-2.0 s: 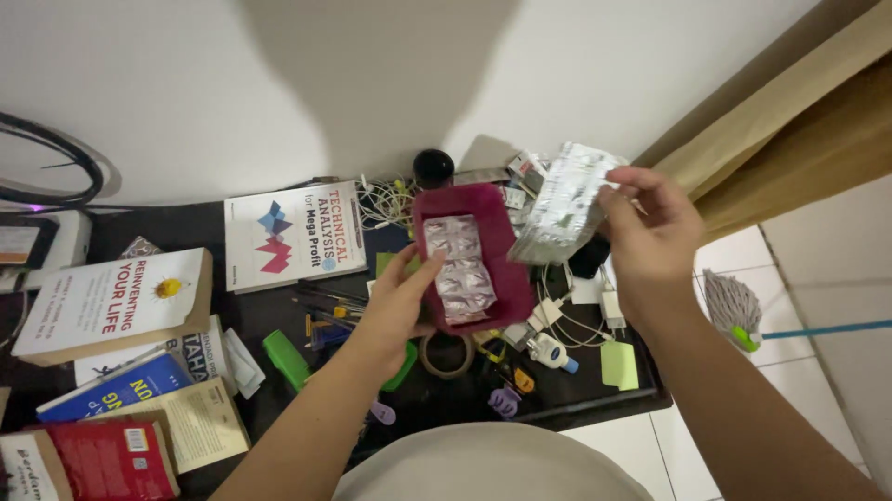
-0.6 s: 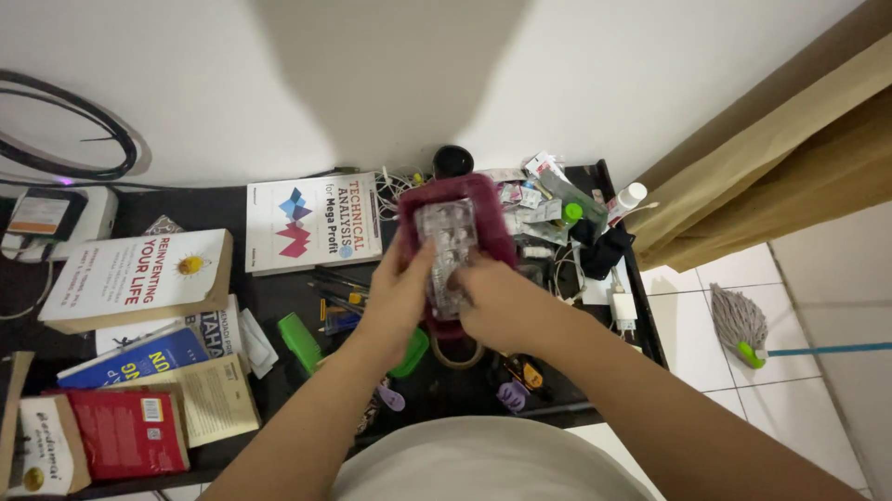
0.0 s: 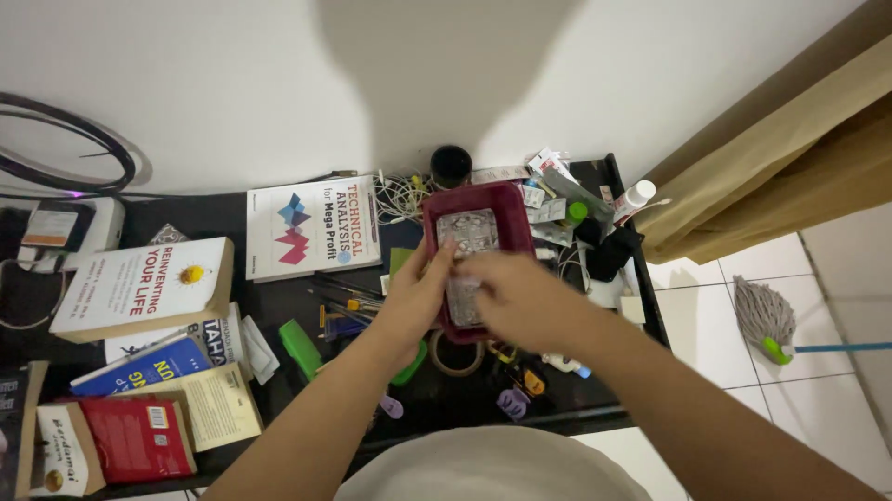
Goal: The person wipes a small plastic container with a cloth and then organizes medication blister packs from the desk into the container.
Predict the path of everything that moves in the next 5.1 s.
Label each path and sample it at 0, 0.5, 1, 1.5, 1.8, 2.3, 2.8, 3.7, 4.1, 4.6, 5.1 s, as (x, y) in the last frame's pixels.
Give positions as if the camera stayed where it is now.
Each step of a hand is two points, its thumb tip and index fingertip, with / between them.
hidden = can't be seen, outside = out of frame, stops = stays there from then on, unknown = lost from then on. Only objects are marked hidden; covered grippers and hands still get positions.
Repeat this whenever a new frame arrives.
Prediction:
magenta plastic container: (479, 259) (487, 256) (486, 250) (490, 256) (496, 263) (472, 263) (466, 270) (492, 269) (475, 267) (470, 282) (480, 263)
silver blister pack: hidden (538, 214) (544, 199) (576, 191) (489, 261) (461, 267) (460, 277) (466, 264) hidden hidden hidden
long silver foil pill strip: (576, 193) (576, 193) (576, 193) (576, 193) (576, 193) (576, 193) (565, 192) (513, 227) (460, 259) (464, 276) (458, 262)
left hand: (449, 247)/(451, 233) (456, 237)/(453, 231) (455, 230)/(454, 227) (459, 235)/(453, 221) (464, 243)/(454, 222) (445, 250)/(434, 230) (438, 266)/(425, 244) (464, 253)/(448, 235) (449, 253)/(438, 233) (445, 264)/(434, 239) (452, 255)/(434, 225)
right hand: (480, 294)/(456, 276) (549, 224)/(550, 208) (559, 218)/(558, 202) (624, 165)/(620, 156) (519, 230)/(507, 214) (489, 296)/(466, 285) (563, 210)/(564, 194) (547, 244)/(542, 219) (489, 284)/(482, 261) (482, 286)/(476, 254) (459, 321)/(432, 285)

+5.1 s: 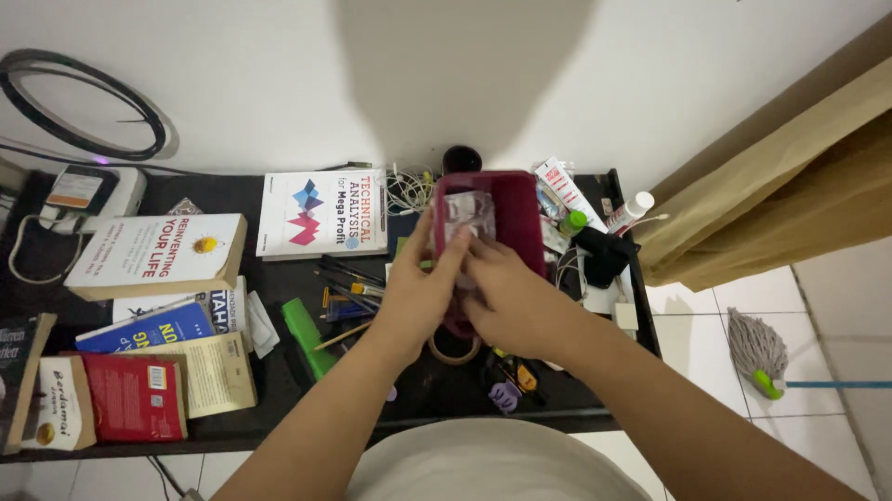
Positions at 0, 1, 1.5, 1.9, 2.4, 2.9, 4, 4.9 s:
magenta plastic container: (489, 248) (480, 247) (480, 245) (476, 244) (484, 243) (466, 239) stops
long silver foil pill strip: (470, 239) (473, 248) (477, 246) (474, 246) (478, 287) hidden hidden hidden
white-silver blister pack: (543, 223) (543, 223) (543, 211) (609, 174) (477, 215) (446, 233) (462, 238) (464, 272)
small white tablet blister pack: hidden hidden hidden hidden hidden hidden (537, 270) (457, 212)
left hand: (464, 236)/(448, 210) (450, 227)/(430, 219) (453, 225)/(432, 222) (450, 223)/(434, 220) (454, 224)/(442, 207) (439, 224)/(429, 209) (441, 230)/(439, 221) (437, 228)/(427, 214)
right hand: (466, 298)/(443, 262) (547, 232)/(541, 234) (551, 224)/(543, 229) (608, 202)/(613, 210) (507, 225)/(511, 207) (483, 256)/(456, 238) (547, 274)/(536, 254) (490, 233)/(493, 227)

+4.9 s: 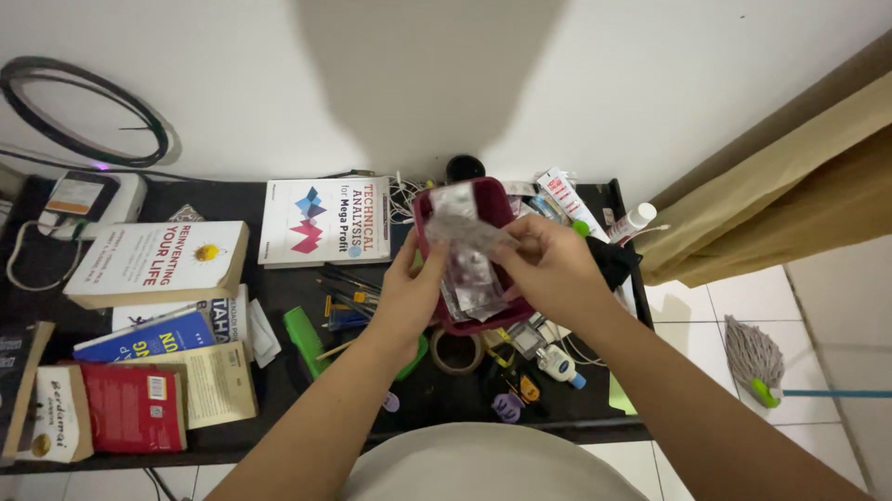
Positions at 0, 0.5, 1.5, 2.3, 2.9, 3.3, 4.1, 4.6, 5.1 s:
magenta plastic container: (474, 256) (467, 247) (464, 248) (454, 253) (471, 255) (479, 237) (471, 251) stops
small white tablet blister pack: (463, 227) (467, 216) (456, 250) (446, 260) (462, 258) hidden hidden hidden hidden
blue-striped blister pack: (545, 239) (545, 239) (545, 239) (530, 235) (542, 227) (481, 235) (460, 257) stops
left hand: (443, 242)/(432, 228) (440, 237)/(431, 225) (442, 247)/(431, 228) (432, 250)/(420, 232) (451, 242)/(434, 229) (457, 228)/(453, 218) (445, 241)/(426, 229) (450, 243)/(432, 227) (450, 245)/(436, 230)
right hand: (495, 247)/(498, 241) (491, 247)/(496, 241) (477, 291)/(465, 256) (546, 254)/(538, 235) (553, 248)/(548, 236) (516, 249)/(509, 235) (548, 259)/(539, 248) (529, 279)/(513, 262) (528, 287)/(515, 260)

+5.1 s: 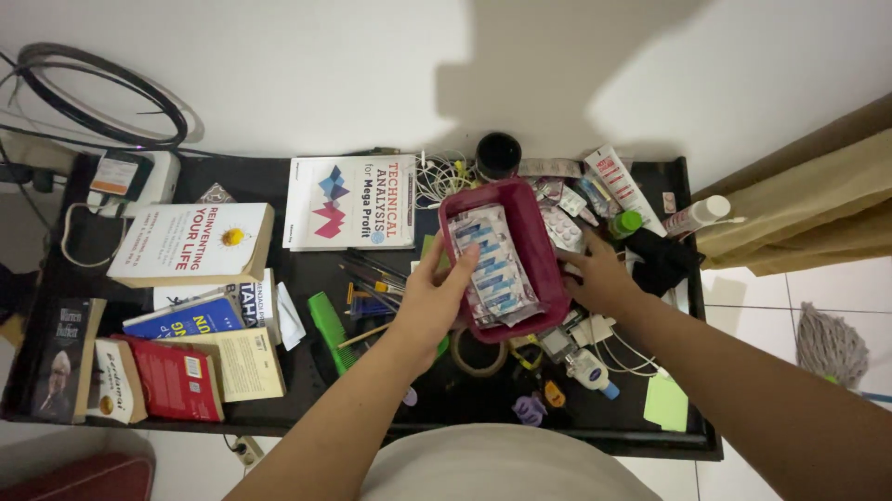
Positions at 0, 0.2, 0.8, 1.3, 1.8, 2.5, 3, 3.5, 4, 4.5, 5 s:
magenta plastic container: (505, 259) (495, 260) (496, 264) (481, 258) (498, 245) (492, 249) (496, 254) (499, 251) (499, 263) (501, 263) (506, 243)
blue-striped blister pack: (495, 263) (487, 264) (487, 272) (473, 267) (469, 223) hidden hidden hidden hidden hidden hidden
bunch of silver blister packs: (563, 231) (565, 238) (602, 273) (627, 225) (533, 265) (489, 256) (488, 244) (491, 240) (497, 263) (499, 265) (503, 240)
small blister pack of pink pills: hidden hidden hidden (580, 283) (580, 283) (580, 283) (580, 283) (580, 283) (580, 283) (588, 260) (495, 300)
clear glass jar: hidden hidden hidden (563, 272) (563, 272) (563, 272) (563, 272) (563, 272) (563, 272) (563, 272) (550, 259)
left hand: (474, 252)/(462, 228) (467, 252)/(455, 226) (469, 255)/(450, 233) (454, 249)/(446, 229) (468, 244)/(461, 214) (471, 244)/(450, 209) (476, 249)/(450, 206) (479, 246)/(453, 209) (475, 253)/(451, 221) (474, 255)/(463, 230) (484, 241)/(447, 210)
right hand: (568, 284)/(555, 253) (571, 288)/(566, 256) (613, 283)/(637, 265) (661, 249)/(659, 224) (559, 274)/(560, 264) (511, 292)/(512, 270) (497, 325)/(479, 297) (496, 321)/(488, 295) (599, 257)/(589, 243) (602, 277)/(596, 266) (546, 291)/(530, 272)

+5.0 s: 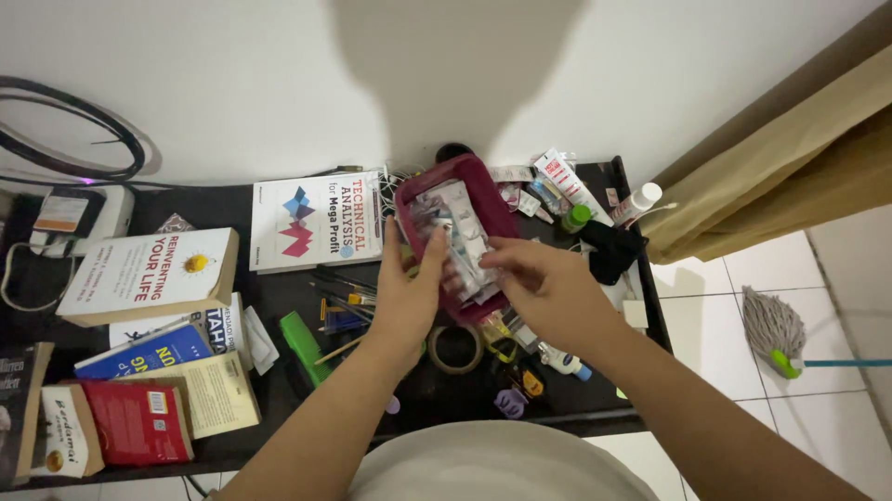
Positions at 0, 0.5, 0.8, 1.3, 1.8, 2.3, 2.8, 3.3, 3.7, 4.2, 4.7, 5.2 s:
magenta plastic container: (461, 238) (427, 255) (420, 249) (440, 248) (416, 247) (424, 248) (415, 248) (397, 254) (417, 243) (384, 241) (381, 247) (391, 248)
bunch of silver blister packs: (459, 237) (425, 257) (417, 251) (439, 251) (415, 250) (424, 251) (415, 251) (396, 256) (416, 246) hidden hidden hidden
small blister pack of pink pills: (454, 285) (411, 298) (403, 287) (425, 286) (397, 281) (405, 281) (399, 285) (380, 289) (401, 282) (373, 279) (369, 283) (378, 286)
clear glass jar: (503, 250) (495, 248) (492, 247) (519, 263) stops
blister pack of round tablets: hidden hidden hidden hidden hidden hidden hidden (465, 247) (447, 202) (392, 244) (386, 250) (396, 253)
crumpled white foil pill strip: hidden hidden (482, 218) (482, 218) (479, 227) (482, 238) hidden hidden hidden (474, 261) (467, 247) (464, 256)
left hand: (440, 236)/(404, 215) (403, 252)/(384, 230) (396, 244)/(378, 224) (415, 242)/(402, 229) (389, 238)/(379, 228) (397, 241)/(388, 231) (385, 243)/(367, 233) (369, 247)/(360, 236) (388, 237)/(369, 228) (354, 237)/(352, 231) (351, 243)/(349, 233) (360, 244)/(349, 235)
right hand: (502, 275)/(485, 260) (509, 220)/(483, 212) (484, 261)/(479, 235) (509, 285)/(508, 253) (486, 244)/(486, 221) (486, 276)/(485, 258) (479, 274)/(483, 260) (460, 260)/(462, 240) (469, 213)/(472, 215) (498, 227)/(489, 223) (448, 303)/(435, 271) (454, 303)/(456, 284)

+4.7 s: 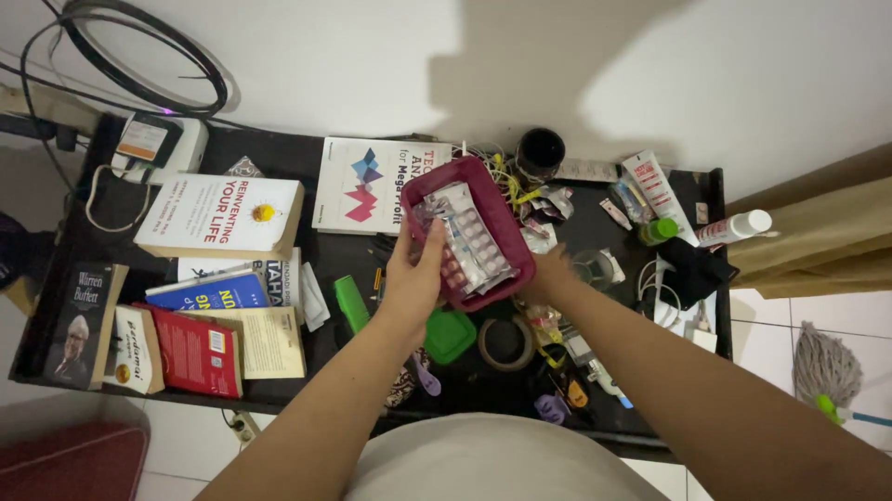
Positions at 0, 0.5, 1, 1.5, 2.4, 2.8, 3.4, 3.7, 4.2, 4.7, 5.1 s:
magenta plastic container: (467, 232) (477, 236) (503, 245) (516, 241) (507, 243) (501, 238) (535, 246) (535, 246) (538, 252) (536, 242) (541, 230)
small blister pack of pink pills: (453, 271) (460, 275) (482, 283) hidden hidden hidden hidden hidden hidden hidden hidden
blister pack of round tablets: (471, 237) (481, 242) (506, 250) hidden hidden hidden hidden hidden hidden hidden hidden
crumpled white foil pill strip: (539, 239) (538, 250) (564, 221) (508, 250) (503, 254) (498, 249) (521, 290) (521, 296) (520, 291) (520, 274) (525, 262)
pink and silver foil pill strip: (549, 205) (549, 205) (549, 205) (549, 205) (559, 218) (555, 223) (547, 249) (532, 236) (542, 256) (539, 245) (545, 235)
left hand: (440, 225)/(433, 210) (449, 227)/(434, 212) (476, 233)/(457, 213) (487, 236)/(471, 213) (481, 239)/(461, 222) (477, 233)/(448, 216) (513, 236)/(492, 213) (511, 239)/(493, 211) (512, 240)/(496, 221) (513, 228)/(499, 208) (517, 221)/(507, 203)
right hand: (507, 292)/(499, 256) (516, 296)/(521, 276) (571, 278)/(548, 248) (533, 326)/(517, 289) (579, 220)/(568, 208) (570, 239)/(571, 230) (588, 264)/(574, 251) (561, 303)/(540, 285) (647, 232)/(627, 220) (593, 202)/(582, 187) (560, 220)/(553, 187)

